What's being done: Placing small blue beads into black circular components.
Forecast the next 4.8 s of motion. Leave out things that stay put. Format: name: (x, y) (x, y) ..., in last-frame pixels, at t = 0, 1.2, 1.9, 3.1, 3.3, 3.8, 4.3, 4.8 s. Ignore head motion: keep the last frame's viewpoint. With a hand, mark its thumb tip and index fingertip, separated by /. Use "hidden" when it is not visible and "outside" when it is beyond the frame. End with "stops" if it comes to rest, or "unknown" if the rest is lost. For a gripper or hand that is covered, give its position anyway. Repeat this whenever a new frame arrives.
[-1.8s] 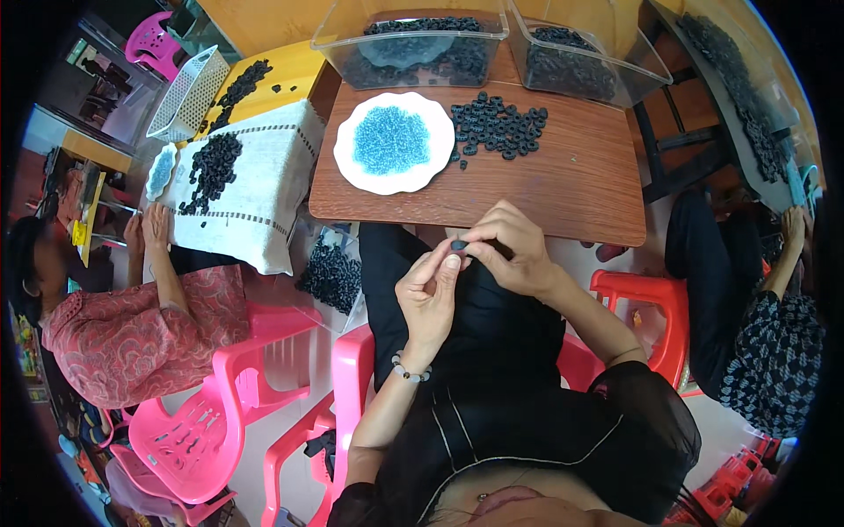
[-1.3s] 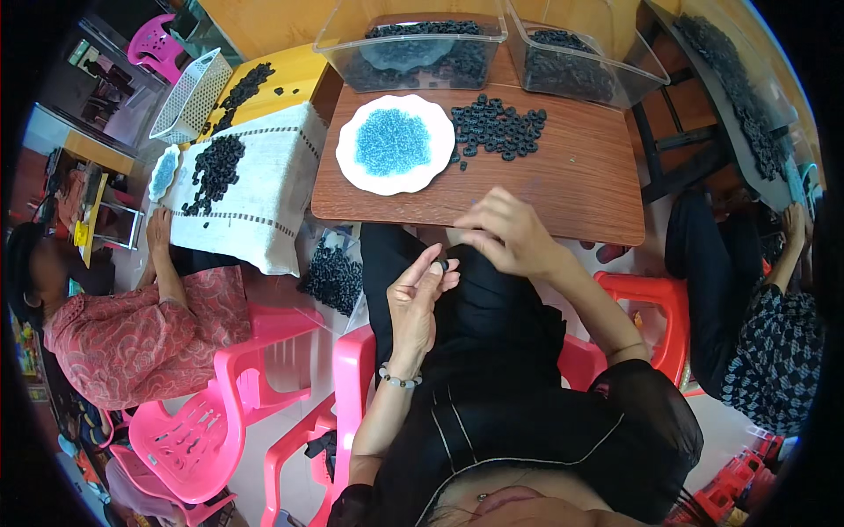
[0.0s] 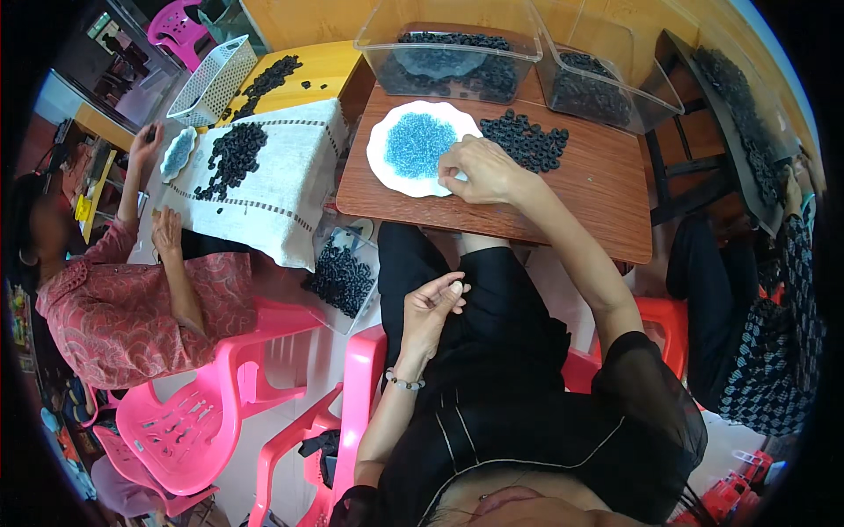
black circular component: (463, 286) (467, 276) (486, 290) (470, 284) (479, 280) (482, 277) (483, 287) (486, 290)
small black circular cap: (493, 175) (493, 175) (493, 175) hidden hidden (503, 222) (499, 274) (495, 284)
small blue bead: (440, 180) (480, 272) (489, 287) (470, 282) (479, 279) (482, 276) (484, 286) hidden
left hand: (459, 285)/(463, 274) (466, 283)/(470, 262) (488, 295)/(492, 272) (472, 288)/(481, 278) (480, 285)/(489, 278) (488, 284)/(491, 271) (491, 297)/(488, 276) (492, 296)/(489, 279)
right hand: (448, 183)/(453, 180) (489, 277)/(489, 266) (504, 295)/(499, 287) (496, 187)/(497, 181) (503, 187)/(503, 179) (512, 220)/(506, 215) (508, 275)/(499, 268) (505, 288)/(500, 283)

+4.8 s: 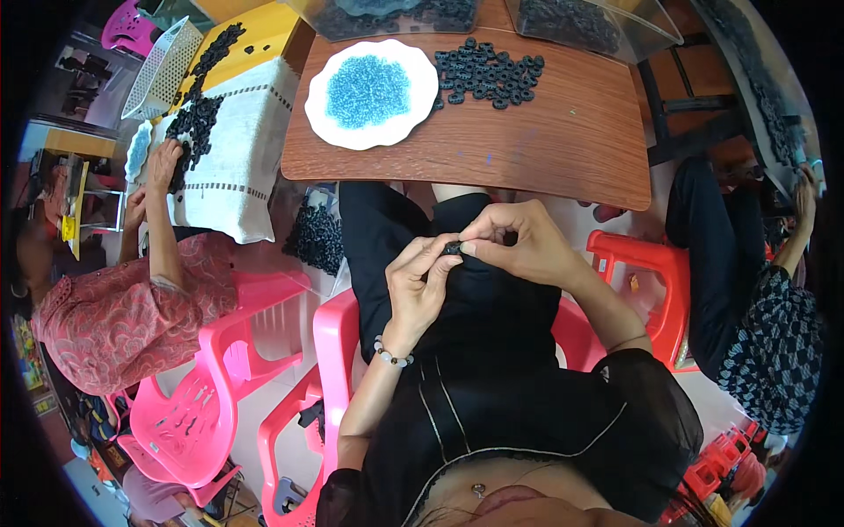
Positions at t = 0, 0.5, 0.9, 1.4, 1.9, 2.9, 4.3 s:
black circular component: (450, 249) (452, 253) (458, 257) (470, 256) (468, 260) (463, 253) (462, 256)
small black circular cap: (455, 245) (457, 251) (462, 256) (475, 256) (473, 261) (466, 252) (466, 255)
left hand: (460, 254)/(455, 235) (459, 258)/(456, 245) (459, 261)/(459, 246) (467, 262)/(469, 243) (461, 267)/(467, 244) (463, 265)/(459, 239) (468, 269)/(461, 238)
right hand: (470, 247)/(465, 241) (469, 253)/(472, 248) (470, 257)/(481, 254) (479, 255)/(459, 239) (483, 258)/(443, 262) (471, 236)/(439, 255) (469, 234)/(447, 261)

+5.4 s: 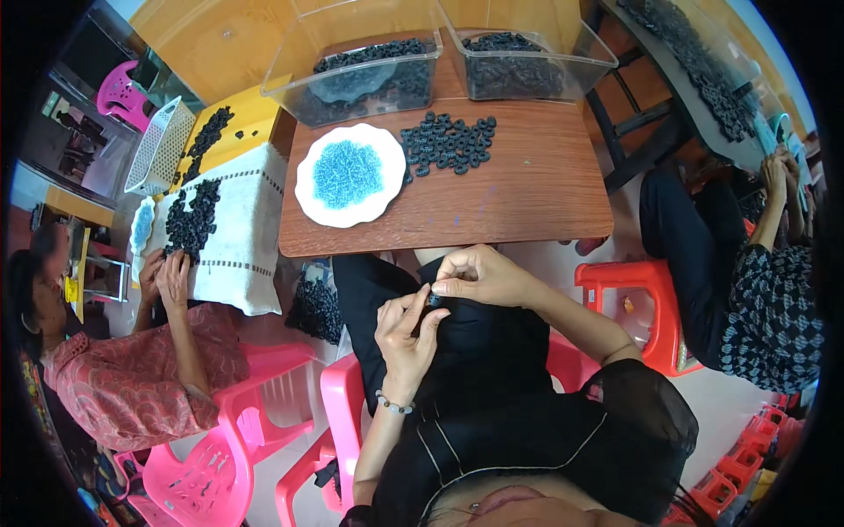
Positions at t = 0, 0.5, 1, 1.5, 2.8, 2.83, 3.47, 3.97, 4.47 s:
black circular component: (434, 299) (481, 95) (509, 27) hidden hidden hidden hidden hidden hidden
small black circular cap: (435, 298) (481, 95) (509, 27) hidden hidden hidden hidden hidden hidden
black circular component: (460, 170) (460, 170) (460, 170) (457, 166) (397, 276) (395, 276) (388, 293) (393, 294) (397, 293)
left hand: (442, 308)/(430, 289) (418, 302)/(421, 297) (422, 302)/(424, 298) (431, 301)/(434, 299) (392, 275)/(402, 260) (387, 276)/(399, 261) (380, 292)/(400, 282) (387, 292)/(403, 281) (389, 291)/(406, 281)
right hand: (439, 291)/(441, 291) (484, 95)/(493, 98) (510, 24)/(520, 26) (466, 167)/(466, 158) (415, 278)/(408, 264) (413, 279)/(406, 264) (396, 190)/(391, 186) (397, 194)/(398, 188) (402, 203)/(402, 189)

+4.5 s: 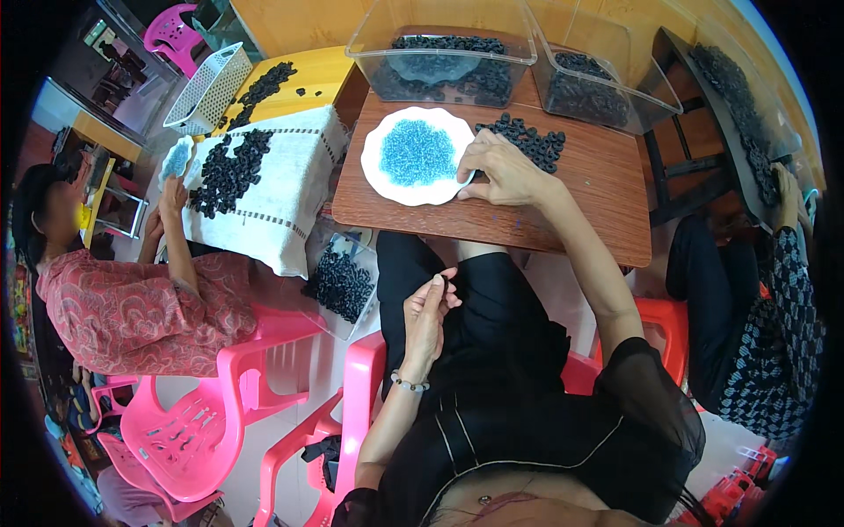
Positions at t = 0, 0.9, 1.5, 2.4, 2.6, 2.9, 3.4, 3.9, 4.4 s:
black circular component: (446, 281) (448, 283) (451, 283) (444, 285) (432, 264) (412, 184) (422, 161) (421, 159) (424, 167)
small blue bead: hidden hidden hidden hidden (450, 167) (446, 158) (439, 149) (430, 151) (427, 162)
left hand: (436, 277)/(453, 271) (440, 278)/(460, 275) (442, 277)/(460, 274) (433, 273)/(452, 269) (420, 251)/(441, 251) (405, 172)/(421, 174) (425, 150)/(431, 163) (417, 150)/(426, 154) (416, 159)/(430, 165)
right hand: (466, 193)/(469, 180) (468, 163)/(464, 161) (460, 165)/(463, 165) (459, 172)/(461, 171) (457, 168)/(459, 165) (446, 163)/(452, 162) (439, 154)/(447, 154) (430, 152)/(437, 160) (435, 168)/(434, 158)

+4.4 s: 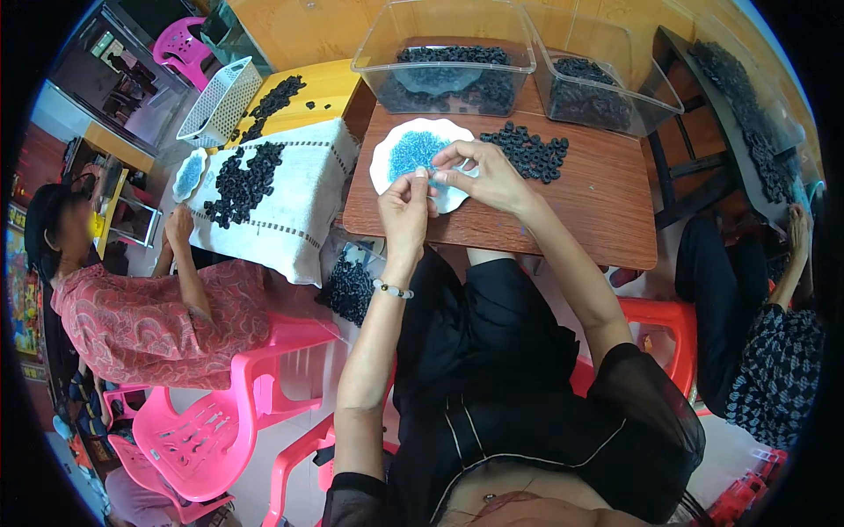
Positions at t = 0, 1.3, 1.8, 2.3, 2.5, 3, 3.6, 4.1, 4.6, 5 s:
black circular component: (430, 178) (481, 264) (481, 266) (491, 280) (493, 283) (487, 278) (494, 281) (498, 285) (498, 288) (501, 293)
small black circular cap: hidden hidden hidden hidden (524, 174) (514, 198) (502, 277) (501, 282) (502, 286) (502, 292)
small blue bead: (433, 173) (483, 259) (481, 265) (492, 278) (493, 282) (488, 277) hidden hidden hidden hidden
left hand: (422, 170)/(436, 176) (488, 272)/(483, 250) (488, 275)/(486, 257) (497, 286)/(498, 273) (498, 289)/(499, 278) (494, 285)/(495, 269) (498, 289)/(496, 271) (500, 289)/(499, 273) (498, 293)/(499, 278) (491, 298)/(501, 284)
right hand: (440, 178)/(440, 169) (499, 265)/(492, 254) (518, 250)/(503, 234) (543, 186)/(543, 184) (529, 178)/(527, 174) (519, 204)/(518, 199) (512, 279)/(503, 268) (516, 283)/(509, 275) (510, 289)/(514, 285) (513, 294)/(522, 294)

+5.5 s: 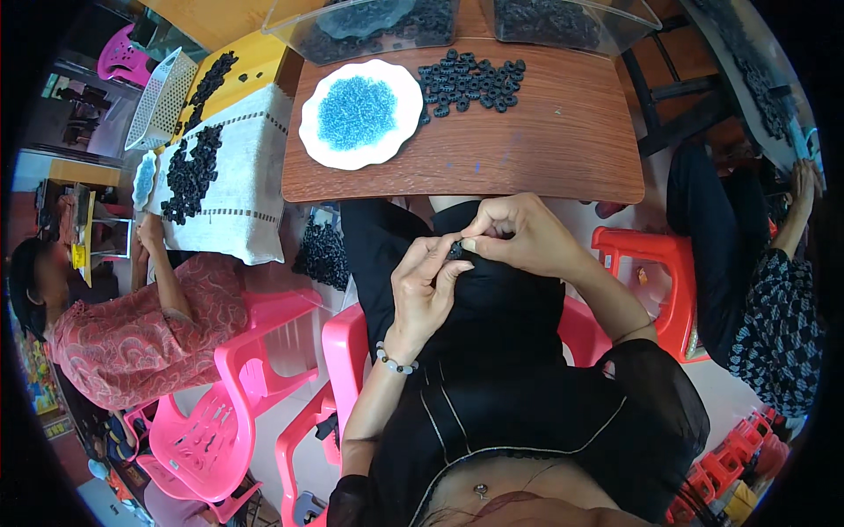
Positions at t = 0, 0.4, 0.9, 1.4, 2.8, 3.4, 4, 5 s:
black circular component: (455, 250) (458, 253) (457, 247) (467, 250) (451, 248) (457, 250) (451, 248) outside
small black circular cap: (458, 248) (460, 252) (460, 246) (469, 248) (454, 245) (460, 248) (452, 246) outside
left hand: (464, 257)/(460, 237) (458, 258)/(458, 239) (453, 254)/(458, 235) (460, 257)/(464, 232) (455, 261)/(448, 229) (463, 264)/(457, 230) (457, 261)/(450, 233) (444, 254)/(450, 241)
right hand: (467, 246)/(473, 244) (471, 249)/(475, 248) (468, 249)/(478, 248) (476, 247)/(444, 233) (475, 226)/(439, 243) (468, 234)/(443, 254) (461, 235)/(442, 257) outside

